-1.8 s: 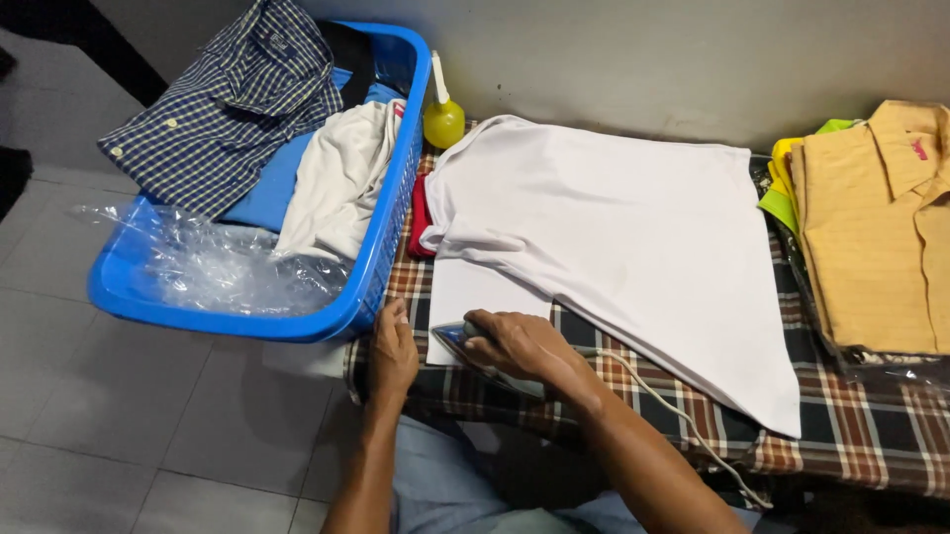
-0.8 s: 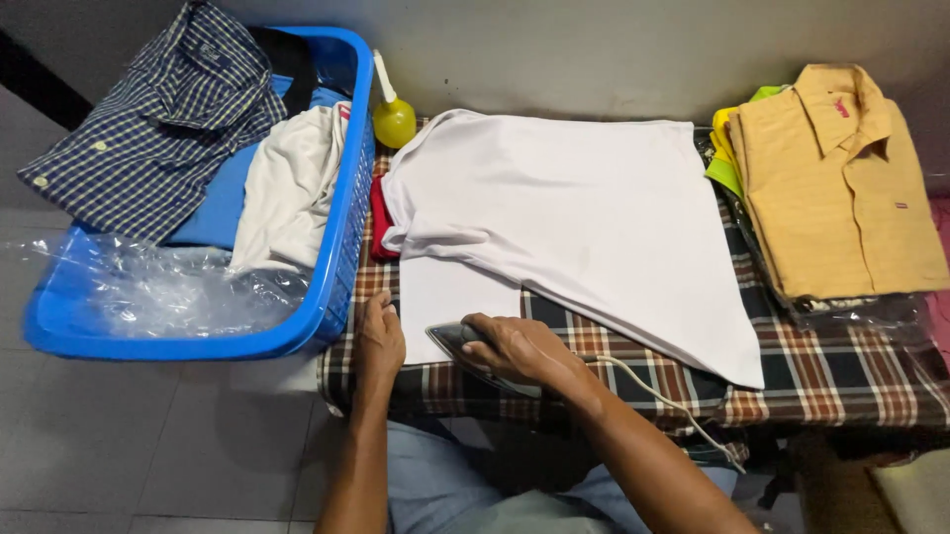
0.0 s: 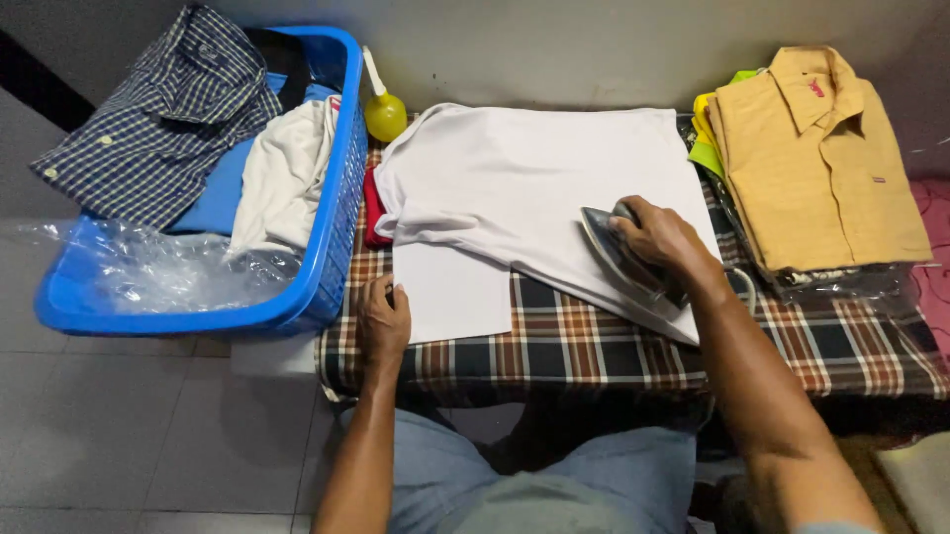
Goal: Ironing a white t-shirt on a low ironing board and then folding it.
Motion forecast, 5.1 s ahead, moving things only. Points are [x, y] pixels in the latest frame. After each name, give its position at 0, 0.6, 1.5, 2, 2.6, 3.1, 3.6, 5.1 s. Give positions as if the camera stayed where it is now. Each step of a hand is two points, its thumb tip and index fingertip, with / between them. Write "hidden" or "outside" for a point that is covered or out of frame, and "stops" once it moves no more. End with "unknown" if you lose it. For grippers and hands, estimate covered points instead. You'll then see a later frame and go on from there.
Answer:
clothes iron: [623, 255] [637, 267] [621, 266] [615, 260] [599, 270] [557, 268] [573, 278] [590, 301]
white t-shirt: [542, 205] [542, 205] [542, 205] [541, 211] [531, 232] stops
left hand: [395, 285]/[391, 276] [397, 289]/[395, 279] [417, 297]/[391, 277] [406, 322]/[394, 296] [366, 419]/[373, 413] [399, 289]/[365, 262] [367, 258]/[363, 240] [424, 289]/[404, 267]
right hand: [616, 221]/[619, 205] [631, 235]/[636, 221] [614, 233]/[616, 218] [608, 226]/[610, 212] [590, 243]/[593, 229] [544, 244]/[543, 223] [564, 250]/[570, 224] [586, 284]/[581, 257]

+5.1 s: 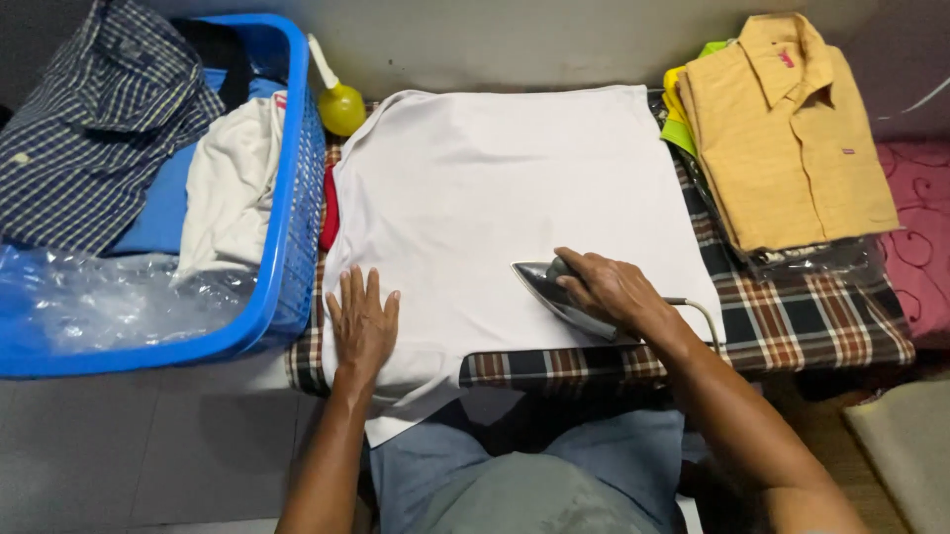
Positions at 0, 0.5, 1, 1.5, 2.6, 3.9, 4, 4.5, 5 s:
clothes iron: [567, 297] [456, 296] [513, 256] [652, 269] [806, 310] [828, 294] stops
left hand: [397, 294]/[375, 271] [380, 288]/[348, 270] [379, 290]/[349, 274] [366, 309]/[351, 294] [324, 380]/[317, 391] [292, 367]/[296, 363] [286, 365]/[289, 365] [334, 366]/[312, 382] [335, 412]/[336, 410]
right hand: [562, 280]/[556, 251] [448, 280]/[443, 248] [498, 227]/[505, 200] [658, 241]/[667, 218] [837, 308]/[835, 287] [841, 303]/[858, 305] [840, 303]/[840, 317] [799, 336]/[810, 339] [717, 320]/[726, 335]

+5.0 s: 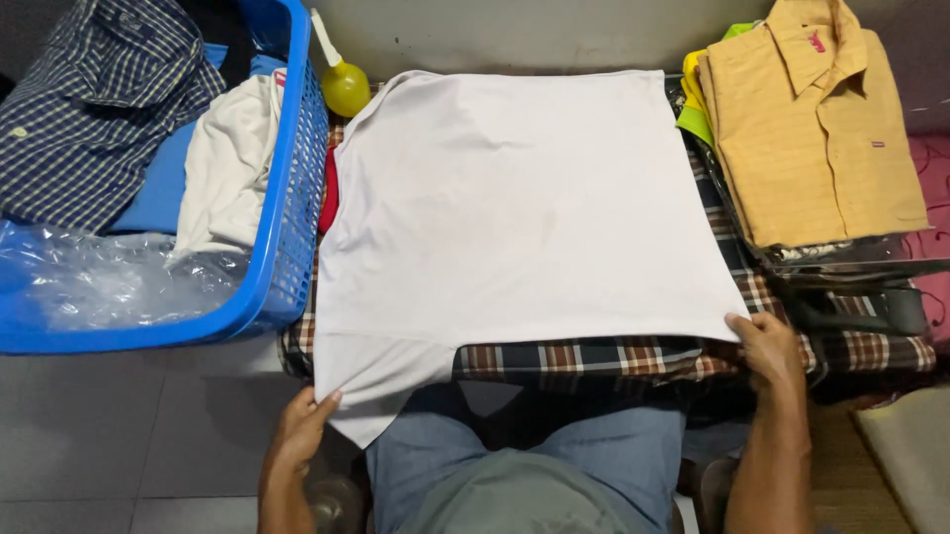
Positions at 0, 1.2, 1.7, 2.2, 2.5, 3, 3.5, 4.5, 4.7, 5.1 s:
white t-shirt: [517, 211] [516, 166] [526, 161] [517, 151] [527, 150] [536, 219] [532, 220] [539, 236] [536, 230] [525, 223]
left hand: [337, 394]/[338, 391] [374, 219]/[354, 197] [361, 250]/[324, 236] [353, 233]/[359, 242] [334, 209]/[333, 210] [343, 314]/[336, 307] [327, 320]/[316, 312] [390, 109]/[378, 107] [413, 92]/[396, 94] [380, 77]/[376, 75]
right hand: [731, 317]/[739, 333] [687, 224]/[692, 213] [701, 247]/[714, 254] [689, 226]/[696, 235] [707, 217]/[712, 215] [731, 304]/[740, 311] [733, 311]/[735, 319] [683, 203]/[688, 198] [660, 126]/[655, 117] [657, 119]/[660, 113]

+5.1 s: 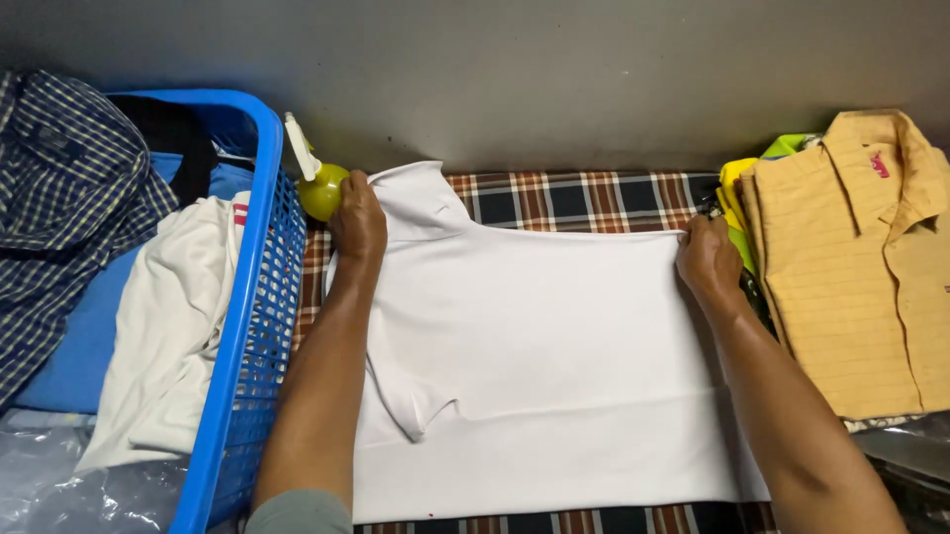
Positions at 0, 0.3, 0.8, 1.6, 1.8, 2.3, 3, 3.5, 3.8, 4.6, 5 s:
white t-shirt: [534, 363] [538, 367] [540, 361] [540, 361] [542, 365] [545, 371] [540, 375] [538, 383] stops
left hand: [367, 186]/[363, 184] [377, 246]/[344, 245] [393, 271]/[386, 255] [379, 393]/[411, 372] [396, 384]/[405, 375] [331, 473]/[304, 450] [311, 506]/[296, 490] [293, 522]/[263, 515] outside outside outside
right hand: [687, 240]/[690, 232] [650, 257]/[661, 238] [651, 253]/[659, 235] [617, 377]/[618, 343] [625, 432]/[622, 399] [791, 505]/[796, 484] [764, 479]/[770, 489] [790, 492]/[792, 494] [785, 524]/outside outside outside

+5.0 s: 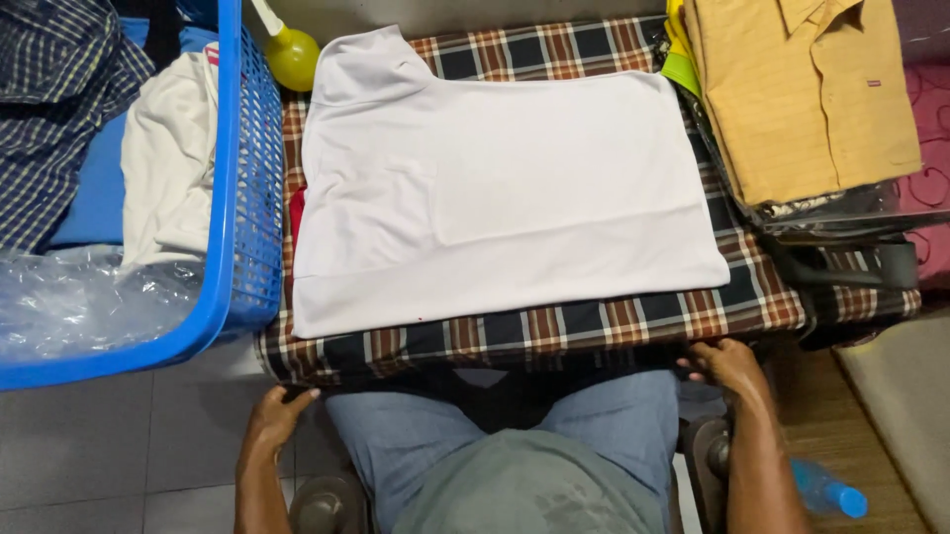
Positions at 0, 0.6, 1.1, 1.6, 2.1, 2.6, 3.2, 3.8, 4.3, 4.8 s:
clothes iron: [843, 249] [843, 249] [843, 249] [843, 249] [843, 249] [843, 249] [850, 215] [611, 270] [678, 250] [688, 240]
left hand: [318, 390]/[309, 390] [324, 390]/[324, 388] [272, 400]/[283, 395] [269, 337]/[266, 339] [438, 268]/[420, 232] [452, 256]/[435, 219] [635, 309]/[633, 257] [546, 268]/[530, 228] stops
right hand: [687, 345]/[687, 349] [689, 334]/[703, 322] [709, 352]/[707, 366] [729, 324]/[719, 345] [612, 272]/[625, 226] [733, 284]/[748, 276] [877, 224]/[900, 234] [611, 245]/[615, 217] [688, 224]/[703, 206] [701, 209]/[719, 191]

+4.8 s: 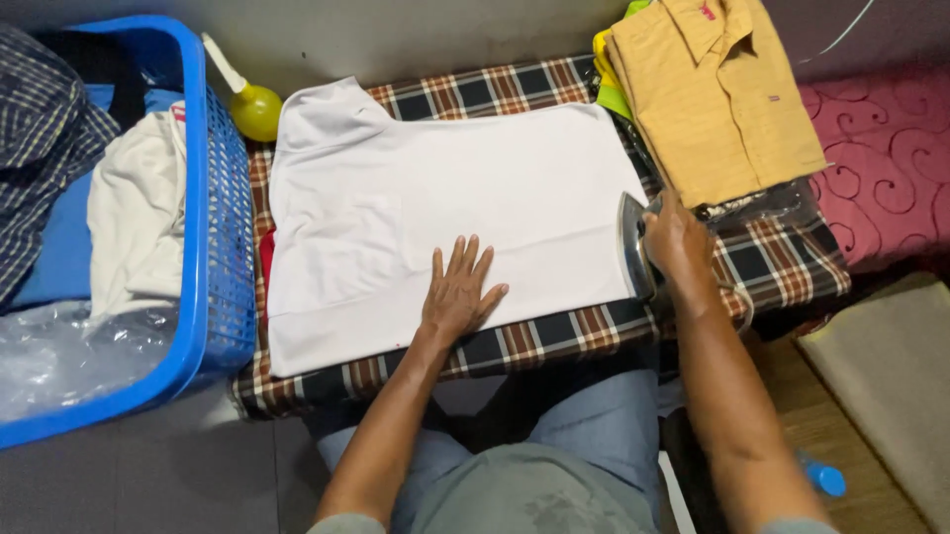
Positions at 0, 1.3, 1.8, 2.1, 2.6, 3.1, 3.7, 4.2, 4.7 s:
clothes iron: [640, 248] [393, 331] [342, 347] [331, 356] [375, 296] [375, 280] [371, 268] [372, 260] [348, 218]
white t-shirt: [453, 225] [462, 231] [471, 226] [474, 224] [491, 222] stops
left hand: [508, 287]/[491, 251] [291, 368]/[275, 364] [278, 368]/[273, 367] [277, 371]/[273, 367] [318, 308]/[297, 284] [298, 222]/[291, 206] [288, 180]/[287, 172] [317, 249]/[298, 229] [319, 252]/[296, 233]
right hand: [646, 218]/[659, 201] [382, 329]/[362, 309] [329, 357]/[318, 333] [312, 369]/[302, 353] [353, 280]/[338, 257] [344, 260]/[339, 239] [340, 240]/[343, 217] [342, 229]/[343, 205] [308, 185]/[311, 172]

